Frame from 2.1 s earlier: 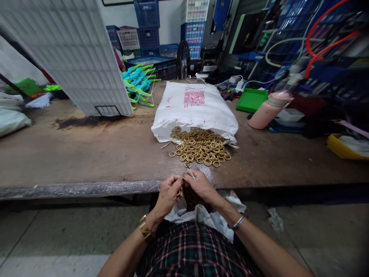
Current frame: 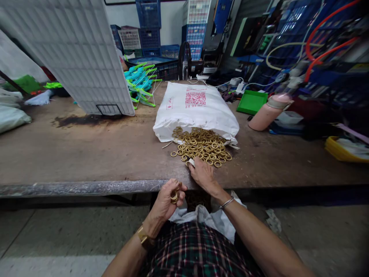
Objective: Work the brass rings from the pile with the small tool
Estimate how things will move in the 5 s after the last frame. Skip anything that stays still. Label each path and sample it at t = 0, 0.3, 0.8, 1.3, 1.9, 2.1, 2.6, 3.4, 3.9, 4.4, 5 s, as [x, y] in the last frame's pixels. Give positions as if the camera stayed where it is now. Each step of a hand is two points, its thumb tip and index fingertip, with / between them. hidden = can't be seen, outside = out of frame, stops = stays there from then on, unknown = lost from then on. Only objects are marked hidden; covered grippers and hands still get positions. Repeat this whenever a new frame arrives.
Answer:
small white-handled knife: [191, 162] [191, 163] [193, 170] [191, 173] [188, 182] [187, 182] [186, 166] [181, 150] [172, 152] [170, 154] [195, 170]
handful of brass rings: [174, 197] [173, 195] [175, 187] hidden hidden hidden [174, 199] [166, 191] [167, 191] [167, 190] [178, 184]
brass ring: [189, 164] [187, 167] [185, 180] [183, 180] [183, 179] [182, 181] [179, 181] hidden hidden hidden hidden
brass ring: [174, 154] [174, 154] [174, 154] [174, 154] [174, 154] [174, 154] [174, 154] [174, 154] hidden hidden [189, 182]
left hand: [179, 181]/[179, 185] [177, 181]/[178, 183] [185, 183]/[188, 180] [183, 179]/[183, 184] [182, 180]/[182, 185] [182, 179]/[182, 185] [178, 183]/[178, 189] [169, 177]/[170, 181] [171, 175]/[169, 182] [169, 173]/[170, 178] [189, 180]/[190, 181]
right hand: [190, 164]/[194, 163] [193, 166]/[193, 164] [188, 177]/[187, 175] [185, 175]/[187, 182] [188, 183]/[187, 188] [189, 186]/[185, 186] [190, 171]/[187, 168] [184, 152]/[183, 150] [173, 154]/[174, 152] [173, 156]/[171, 155] [188, 175]/[189, 178]

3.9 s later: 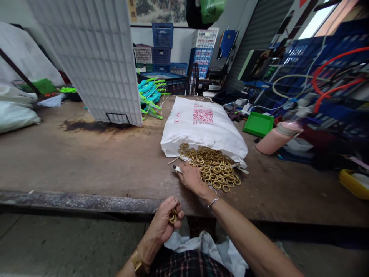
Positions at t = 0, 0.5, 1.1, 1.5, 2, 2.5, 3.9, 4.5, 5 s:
small white-handled knife: [178, 169] [176, 171] [204, 194] [208, 199] [211, 198] [197, 207] [200, 190] [201, 198] [200, 197]
handful of brass rings: [173, 217] [173, 216] [185, 209] [189, 216] [195, 225] [193, 224] [183, 217] hidden hidden
brass ring: hidden hidden hidden hidden hidden hidden [191, 190] [191, 204] [192, 205]
left hand: [178, 199]/[175, 205] [177, 195]/[176, 200] [197, 206]/[198, 207] [203, 207]/[201, 212] [202, 205]/[199, 211] [199, 205]/[195, 211] [189, 197]/[187, 197] [190, 200]/[189, 205] [192, 206]/[191, 211]
right hand: [179, 172]/[180, 169] [180, 175]/[177, 172] [195, 199]/[196, 202] [202, 201]/[204, 208] [205, 200]/[204, 208] [201, 213]/[195, 211] [195, 189]/[193, 189] [193, 200]/[193, 203] [193, 198]/[194, 204]

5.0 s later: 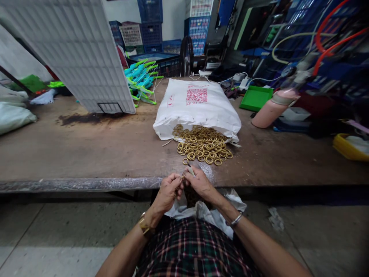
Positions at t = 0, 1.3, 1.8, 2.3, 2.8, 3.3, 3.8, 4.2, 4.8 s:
small white-handled knife: [191, 170] [186, 162] [187, 160] [190, 169] [187, 174] [188, 172] [191, 171] [185, 180] [192, 167]
handful of brass rings: hidden [172, 193] [171, 188] [168, 189] [169, 183] hidden hidden hidden hidden
brass ring: [185, 162] hidden hidden [185, 174] [179, 178] [179, 178] [180, 177] [179, 179] [189, 196]
left hand: [183, 177]/[183, 182] [176, 175]/[177, 183] [176, 178]/[176, 177] [174, 173]/[173, 176] [180, 177]/[179, 184] [181, 178]/[182, 183] [179, 178]/[179, 183] [178, 177]/[178, 183] [191, 196]/[188, 203]
right hand: [184, 172]/[185, 177] [187, 165]/[188, 161] [187, 163]/[188, 160] [186, 169]/[186, 174] [181, 174]/[184, 180] [181, 175]/[184, 181] [185, 173]/[186, 179] [185, 183]/[183, 186] [194, 170]/[192, 168]

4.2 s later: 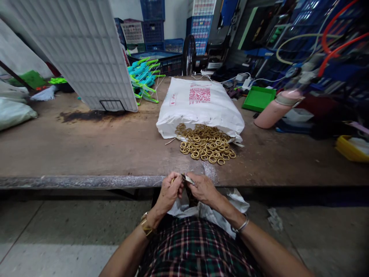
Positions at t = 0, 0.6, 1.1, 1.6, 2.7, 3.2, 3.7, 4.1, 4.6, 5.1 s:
small white-handled knife: [189, 179] [195, 166] [196, 155] [201, 155] [212, 173] [210, 174] [209, 174] [199, 183] [195, 183] [194, 159]
brass ring: [183, 178] [194, 195] hidden hidden hidden hidden hidden hidden hidden hidden
brass ring: hidden hidden hidden [194, 158] [204, 181] [201, 181] [199, 180] [196, 179] [193, 180] [190, 183]
left hand: [183, 176]/[182, 182] [195, 194]/[192, 202] [191, 192]/[190, 192] [190, 193]/[189, 194] [203, 188]/[206, 179] [204, 181]/[202, 184] [201, 179]/[198, 185] [196, 178]/[194, 183] [192, 179]/[192, 186] [191, 181]/[190, 184]
right hand: [189, 182]/[187, 185] [198, 169]/[196, 167] [196, 156]/[197, 151] [199, 156]/[198, 154] [204, 176]/[201, 176] [202, 176]/[201, 182] [201, 174]/[200, 181] [200, 188]/[195, 189] [201, 186]/[196, 183] [194, 160]/[195, 157]

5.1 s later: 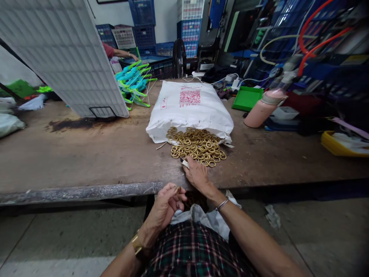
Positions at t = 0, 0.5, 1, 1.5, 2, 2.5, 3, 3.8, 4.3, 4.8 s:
small white-handled knife: [185, 163] [187, 166] [190, 169] [191, 172] [190, 172] [192, 168] [191, 169] [185, 175] stops
left hand: [179, 187]/[178, 190] [176, 182]/[175, 187] [178, 170]/[177, 174] [182, 173]/[180, 174] [180, 173]/[177, 172] [183, 171]/[182, 173] [184, 172]/[182, 177] [181, 172]/[180, 178] [182, 173]/[180, 179] [181, 174]/[179, 181]
right hand: [185, 164]/[186, 161] [188, 168]/[189, 166] [187, 170]/[187, 173] [184, 171]/[186, 176] [183, 173]/[181, 169] [185, 170]/[188, 178] [185, 171]/[188, 176] [188, 179]/[184, 180] [189, 181]/[184, 179] [189, 179]/[185, 176]

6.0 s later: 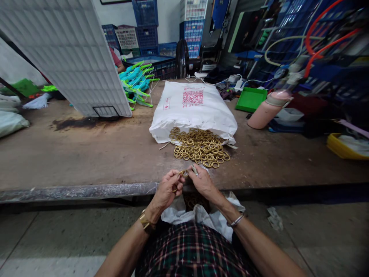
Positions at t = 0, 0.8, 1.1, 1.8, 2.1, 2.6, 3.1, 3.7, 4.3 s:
small white-handled knife: [194, 169] [193, 169] [194, 169] [191, 171] [192, 170] [187, 178] [184, 178] [186, 170] [186, 170]
brass ring: [183, 173] [184, 174] [182, 174] [182, 176] [183, 176] [182, 177] [179, 177] [177, 176] [177, 179]
right hand: [189, 171]/[188, 174] [186, 171]/[185, 172] [187, 171]/[184, 170] [184, 172]/[184, 178] [185, 171]/[185, 176] [189, 182]/[185, 182] [189, 182]/[184, 178] [178, 173]/[179, 182] [179, 173]/[183, 181]

